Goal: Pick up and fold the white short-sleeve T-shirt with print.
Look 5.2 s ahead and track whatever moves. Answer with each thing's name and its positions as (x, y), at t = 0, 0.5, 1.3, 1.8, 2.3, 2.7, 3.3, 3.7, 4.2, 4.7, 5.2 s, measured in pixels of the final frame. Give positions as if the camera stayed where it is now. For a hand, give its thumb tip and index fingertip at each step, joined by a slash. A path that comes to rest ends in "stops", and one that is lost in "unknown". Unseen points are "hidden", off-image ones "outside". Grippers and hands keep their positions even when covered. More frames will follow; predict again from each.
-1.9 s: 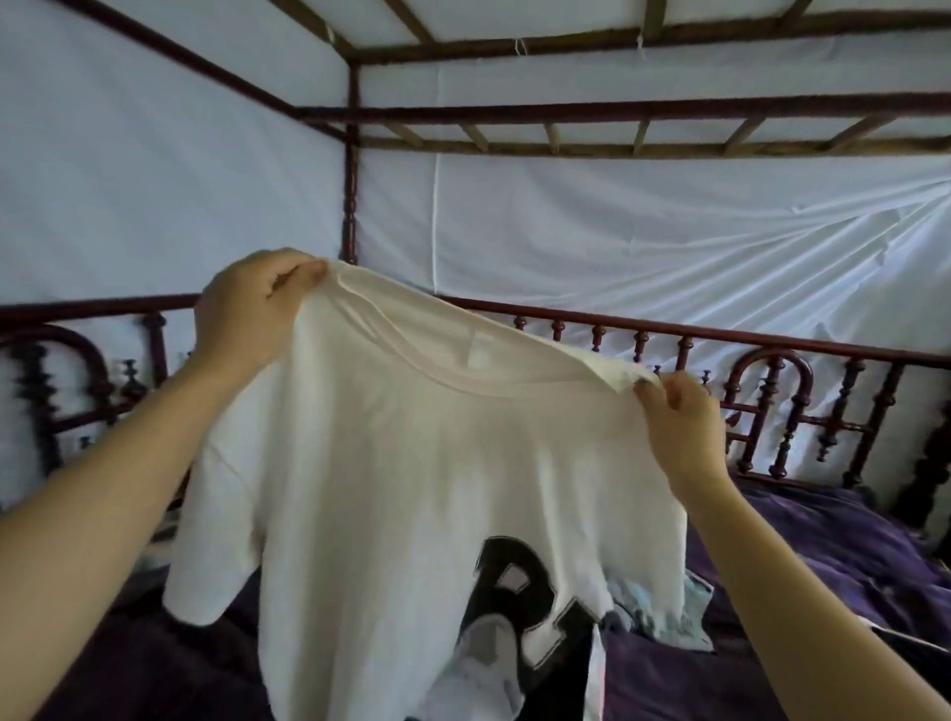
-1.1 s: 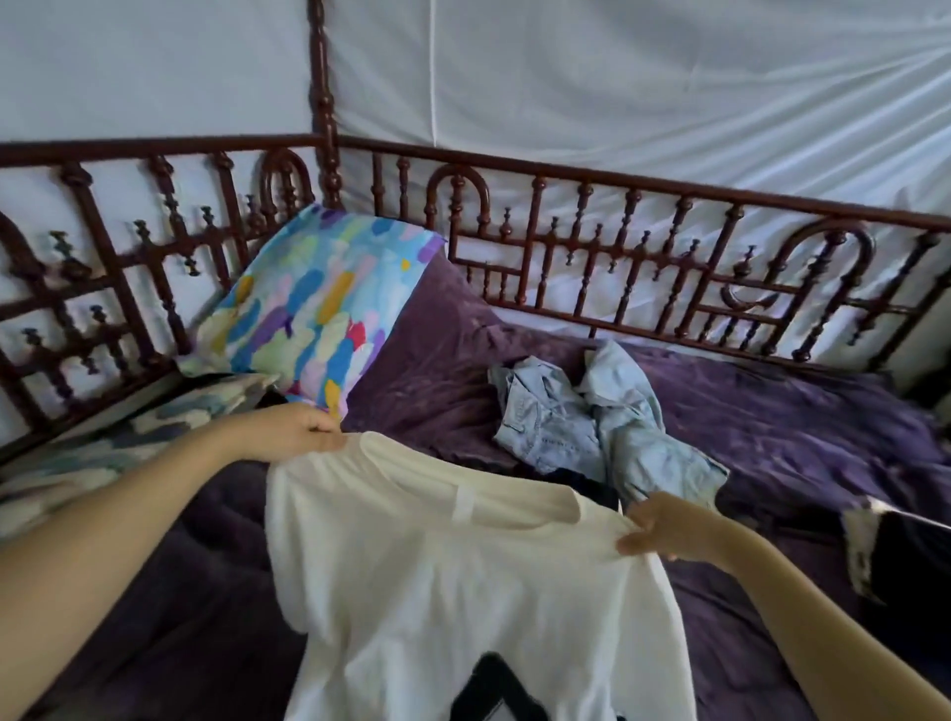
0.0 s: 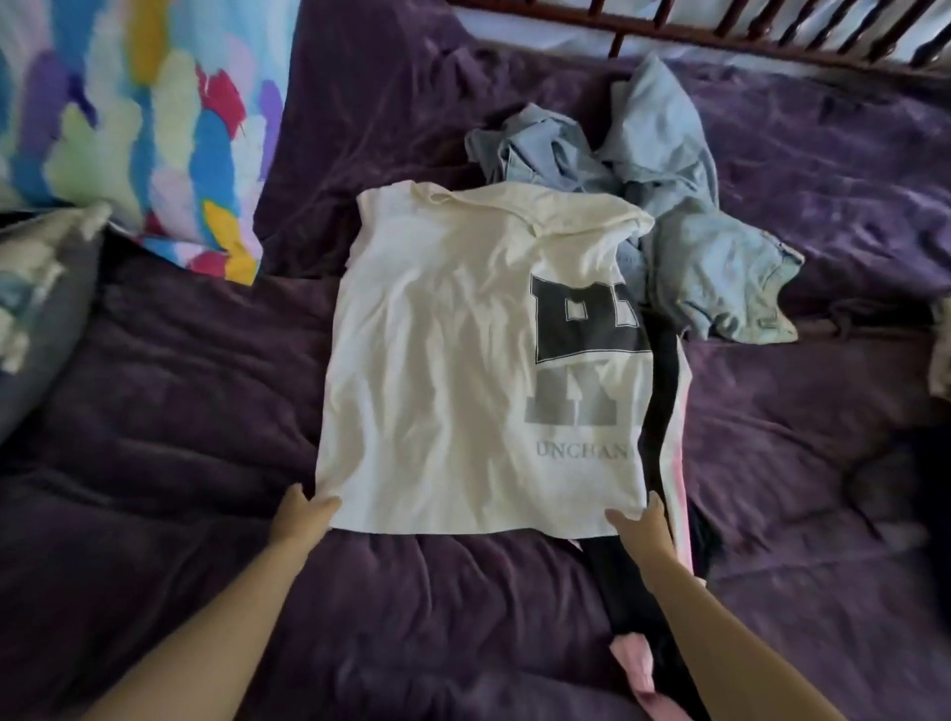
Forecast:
white printed T-shirt: (487, 364) (484, 368) (470, 527) (476, 513) (482, 457) (482, 442) (469, 437) (468, 442) (463, 452) stops
left hand: (336, 503)/(312, 496) (277, 488)/(274, 478) (263, 702)/(227, 694) (370, 421)/(364, 414) (348, 312)/(320, 272) (334, 282)/(329, 278) (311, 336)/(277, 330) (263, 303)/(234, 302) (278, 350)/(232, 341) (262, 355)/(251, 361) (271, 378)/(264, 380)
right hand: (607, 509)/(653, 494) (688, 497)/(708, 504) (640, 636)/(642, 603) (554, 411)/(548, 404) (587, 297)/(595, 260) (611, 310)/(629, 314) (615, 290)/(621, 294) (640, 325)/(642, 313) (659, 303)/(700, 308) (668, 371)/(674, 386) (704, 380)/(704, 368)

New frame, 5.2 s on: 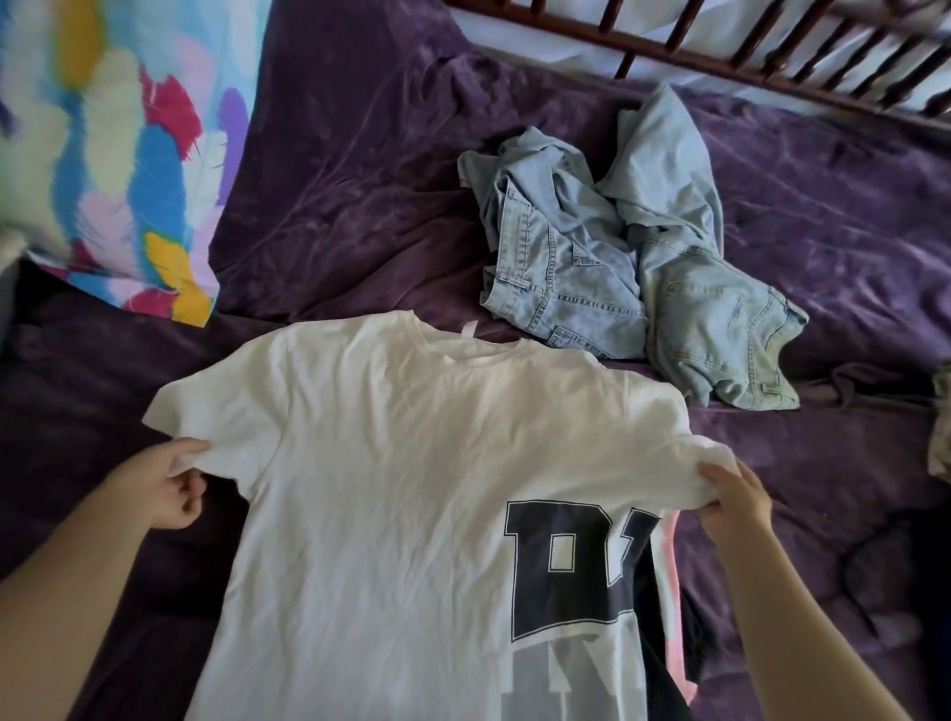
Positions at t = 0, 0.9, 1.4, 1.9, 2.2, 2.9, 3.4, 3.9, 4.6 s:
white printed T-shirt: (438, 543) (451, 551) (448, 529) (451, 522) (443, 545) (443, 565) (441, 573) (430, 679) (423, 720)
left hand: (217, 445)/(207, 451) (371, 487)/(360, 419) (316, 356)/(279, 334) (294, 328)/(297, 314) (235, 426)/(252, 406) (367, 588)/(388, 571) (301, 460)/(316, 410) (253, 683)/(227, 667) (230, 578)/(213, 564)
right hand: (708, 463)/(708, 448) (536, 502)/(540, 440) (594, 350)/(608, 332) (631, 362)/(633, 377) (677, 444)/(670, 442) (582, 613)/(543, 573) (612, 457)/(589, 421) (627, 709)/(635, 678) (681, 636)/(664, 621)

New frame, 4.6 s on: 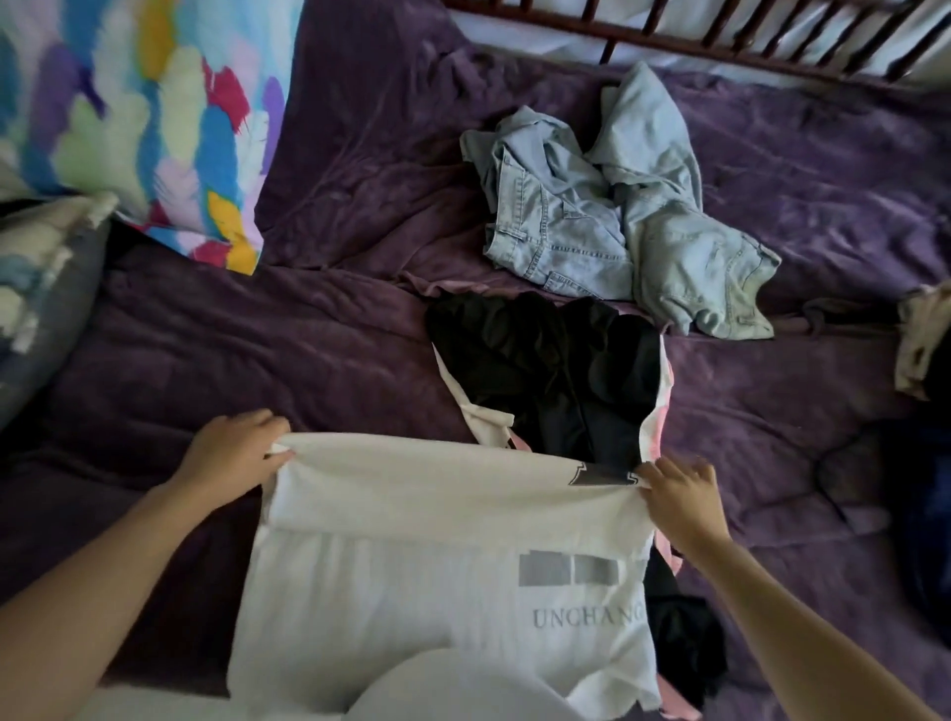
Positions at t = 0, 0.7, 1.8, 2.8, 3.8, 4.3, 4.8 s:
white printed T-shirt: (446, 557) (435, 610) (384, 545) (357, 536) (445, 521) (710, 483) outside
left hand: (288, 451)/(275, 437) (242, 634)/(219, 627) (318, 550)/(332, 549) outside/(314, 599) (454, 532)/(480, 516) (736, 532)/(823, 509) outside
right hand: (661, 502)/(646, 491) (643, 658)/(678, 632) (397, 566)/(413, 523) outside/(375, 603) (425, 648)/(490, 554) outside outside

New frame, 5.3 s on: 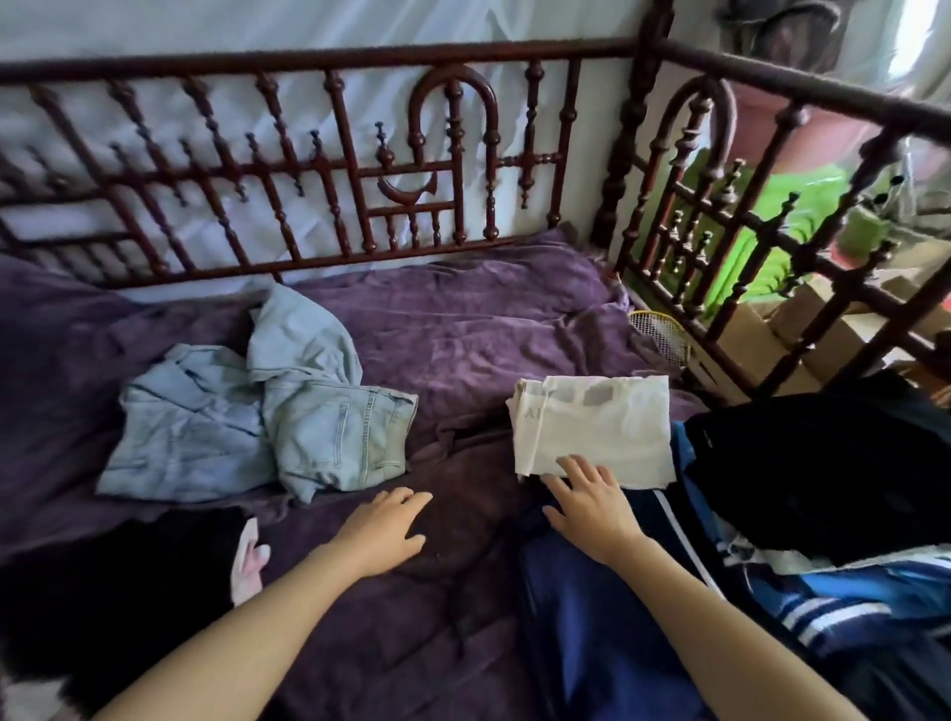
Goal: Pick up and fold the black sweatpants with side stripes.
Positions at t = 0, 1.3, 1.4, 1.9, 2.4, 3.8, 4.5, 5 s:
black sweatpants with side stripes: (119, 602) (119, 602) (119, 602) outside outside outside outside (114, 494)
left hand: (426, 528)/(432, 482) outside outside (21, 669)/(16, 667) outside outside outside/(123, 643) outside
right hand: (554, 541)/(554, 501) (119, 711)/(172, 631) (107, 713)/(168, 624) (144, 703)/(152, 652) (233, 610)/(236, 582) outside (66, 589)/(56, 604) unknown

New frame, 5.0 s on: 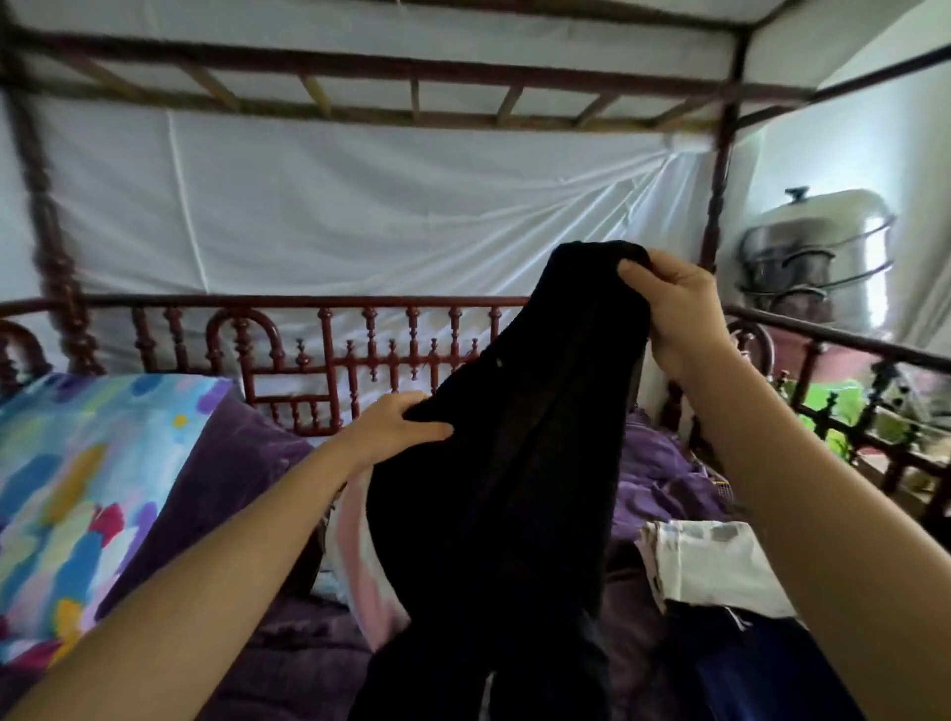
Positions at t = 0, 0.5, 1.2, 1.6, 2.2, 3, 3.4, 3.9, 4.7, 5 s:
black sweatpants with side stripes: (505, 520) (424, 531) (405, 551) outside outside outside outside outside outside outside
left hand: (459, 435)/(450, 425) (377, 291)/(353, 281) (225, 524)/(202, 523) (172, 691)/(174, 673) outside outside outside outside outside outside
right hand: (611, 270)/(600, 259) (556, 375)/(549, 325) (442, 306)/(444, 297) (444, 524)/(448, 520) (197, 595)/(210, 599) outside outside outside outside outside

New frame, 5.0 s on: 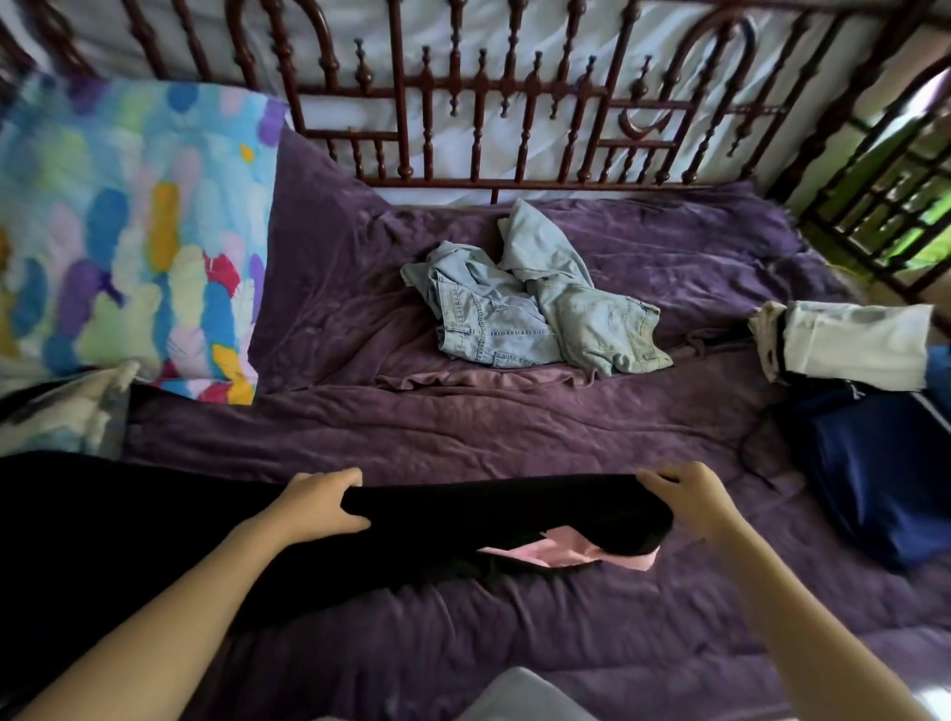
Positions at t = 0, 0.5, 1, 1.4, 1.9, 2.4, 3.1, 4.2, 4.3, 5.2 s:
black sweatpants with side stripes: (275, 550) (273, 532) (295, 519) (255, 507) (228, 518) (266, 541) (260, 544) (248, 546) (240, 547) (328, 533)
left hand: (372, 514)/(355, 496) (323, 454)/(327, 451) (319, 427)/(323, 422) (390, 506)/(360, 459) (287, 584)/(295, 564) (278, 503)/(277, 506) (317, 638)/(312, 587) (351, 596)/(357, 550) (348, 599)/(351, 569) (326, 498)/(329, 480)
right hand: (639, 475)/(660, 499) (681, 524)/(694, 517) (678, 480)/(671, 469) (584, 504)/(618, 491) (585, 567)/(579, 554) (677, 468)/(676, 476) (592, 557)/(579, 512) (631, 583)/(641, 564) (631, 585)/(642, 567) (698, 532)/(705, 538)

